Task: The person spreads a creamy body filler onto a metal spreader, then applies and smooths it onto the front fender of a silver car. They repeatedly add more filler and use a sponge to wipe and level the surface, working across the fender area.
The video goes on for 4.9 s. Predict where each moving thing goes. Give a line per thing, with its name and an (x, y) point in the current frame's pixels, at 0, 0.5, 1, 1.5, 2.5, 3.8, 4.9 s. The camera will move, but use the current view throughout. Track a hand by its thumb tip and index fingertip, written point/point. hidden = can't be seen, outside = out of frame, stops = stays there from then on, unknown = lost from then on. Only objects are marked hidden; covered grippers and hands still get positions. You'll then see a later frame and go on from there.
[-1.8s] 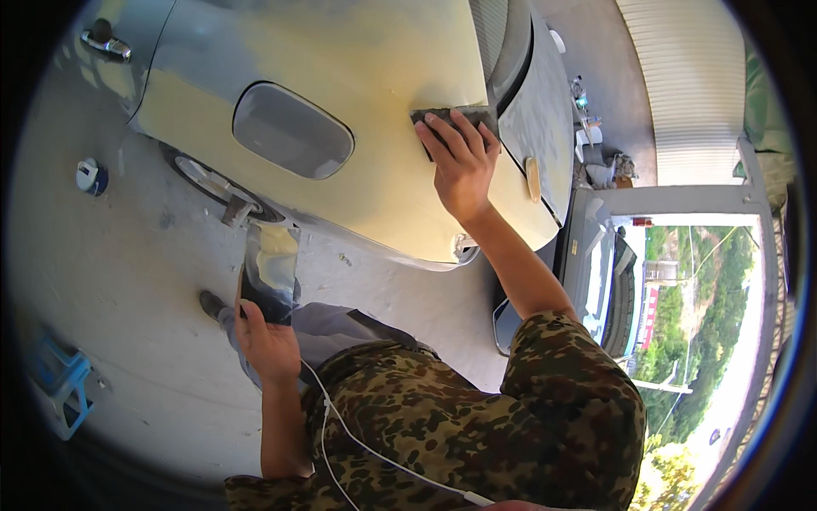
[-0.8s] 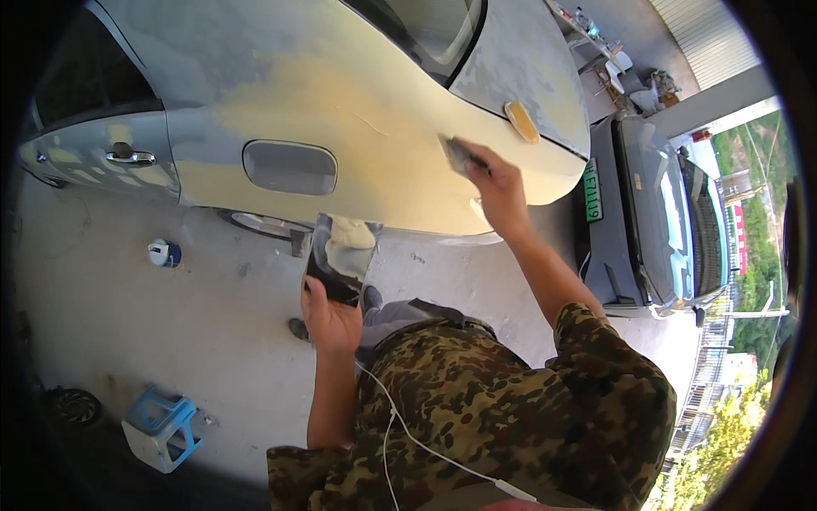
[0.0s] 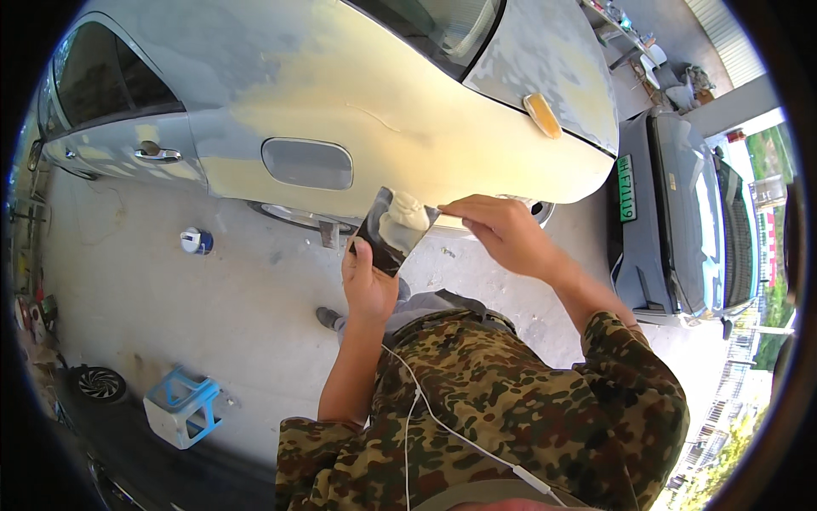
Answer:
metal spreader with a mound of cream filler: (393, 231) (357, 253) (357, 243) (396, 240) (367, 244) (205, 223) (160, 209)
dark flat metal spreader: (454, 210) (338, 31) (417, 71) (500, 150) (475, 216) (378, 103) (280, 103)
left hand: (357, 242)/(374, 213) (321, 269)/(337, 242) (324, 259)/(341, 233) (358, 250)/(377, 225) (332, 256)/(348, 224) (174, 219)/(199, 206) (139, 199)/(159, 193)
right hand: (471, 223)/(447, 207) (351, 57)/(317, 56) (419, 103)/(390, 100) (497, 174)/(470, 162) (475, 228)/(462, 206) (355, 113)/(357, 84) (264, 121)/(260, 91)

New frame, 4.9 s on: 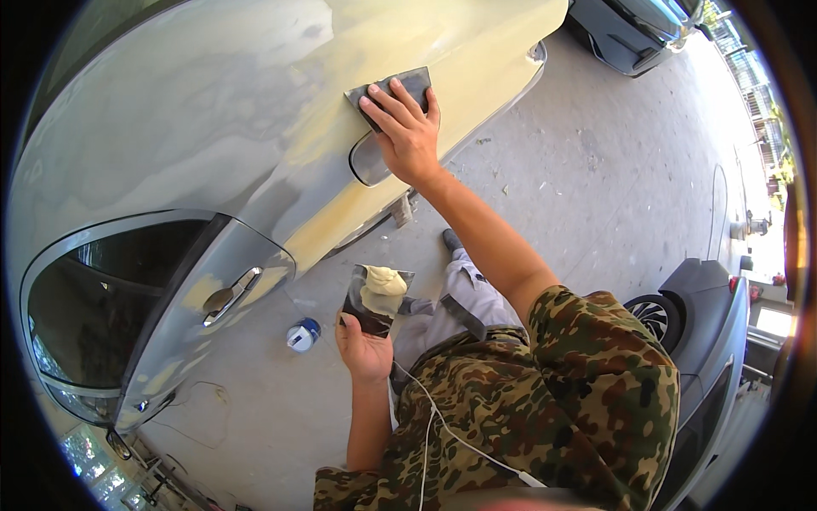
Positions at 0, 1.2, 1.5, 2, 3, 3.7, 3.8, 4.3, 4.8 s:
metal spreader with a mound of cream filler: (377, 299) (422, 290) (451, 242) (454, 240) (340, 291) (321, 330) (320, 324) (436, 214) (431, 206)
dark flat metal spreader: (391, 98) (455, 82) (508, 8) (484, 33) (384, 84) (318, 174) (306, 216) (548, 138) (503, 172)
left hand: (343, 319)/(353, 291) (387, 310)/(397, 276) (417, 259)/(425, 225) (419, 257)/(425, 222) (295, 294)/(321, 271) (281, 341)/(302, 303) (277, 342)/(299, 305) (384, 228)/(406, 187) (389, 225)/(402, 187)
right hand: (381, 130)/(361, 104) (439, 112)/(417, 90) (494, 20)/outside (476, 53)/(462, 29) (375, 113)/(350, 84) (304, 209)/(281, 195) (294, 250)/(271, 237) (579, 161)/(554, 104) (516, 182)/(493, 162)

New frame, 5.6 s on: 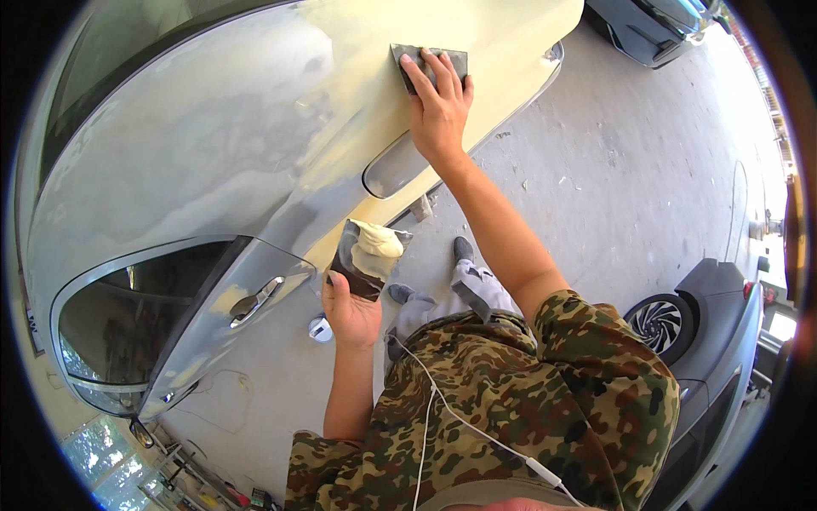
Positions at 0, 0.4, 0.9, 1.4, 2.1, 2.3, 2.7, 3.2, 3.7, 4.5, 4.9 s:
metal spreader with a mound of cream filler: (369, 258) (314, 307) (313, 328) (350, 337) (348, 317) (347, 312) (318, 322) (317, 354) (374, 311) (426, 246) (434, 243)
dark flat metal spreader: (430, 69) (334, 171) (319, 202) (404, 191) (473, 64) (440, 90) (359, 160) (315, 234) (458, 259) (535, 102) (500, 16)
left hand: (332, 276)/(345, 244) (283, 319)/(297, 294) (281, 338)/(296, 310) (314, 352)/(325, 317) unknown
right hand: (416, 95)/(401, 63) (332, 195)/(305, 178) (318, 228)/(289, 214) (406, 208)/(379, 191) (460, 77)/(450, 53) (434, 108)/(420, 82) (361, 181)/(335, 161) (307, 254)/(285, 244) (492, 268)/(469, 233) (537, 114)/(530, 94) (489, 33)/(479, 14)

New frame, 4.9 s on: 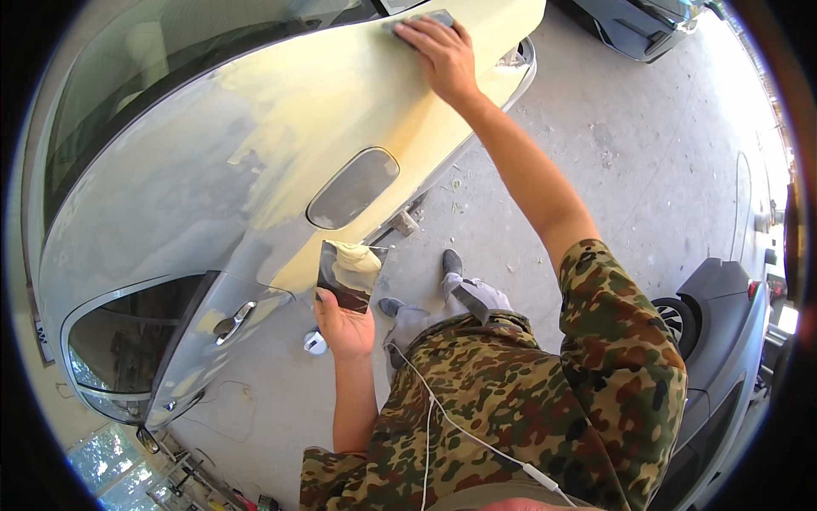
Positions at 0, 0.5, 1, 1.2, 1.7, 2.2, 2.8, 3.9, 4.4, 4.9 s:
metal spreader with a mound of cream filler: (351, 275) (347, 275) (331, 291) (331, 292) (312, 333) (296, 342) (270, 354) (301, 327) (377, 253) (459, 320)
dark flat metal spreader: (421, 27) (407, 97) (372, 142) (367, 147) (323, 244) (329, 346) (300, 218) (368, 292) (390, 248) (487, 302)
left hand: (317, 294)/(324, 263) (316, 296)/(324, 265) (300, 309)/(310, 278) (298, 309)/(309, 279) (282, 344)/(293, 313) (267, 351)/(278, 326) (248, 363)/(258, 341) (278, 341)/(287, 315) (369, 285)/(364, 258) (458, 343)/(446, 321)
right hand: (414, 47)/(396, 30) (404, 119)/(382, 102) (365, 162)/(346, 144) (361, 170)/(342, 151) (329, 255)/(312, 233) (341, 357)/(319, 345) (303, 228)/(279, 221) (379, 298)/(366, 282) (416, 245)/(382, 254) (509, 291)/(490, 310)

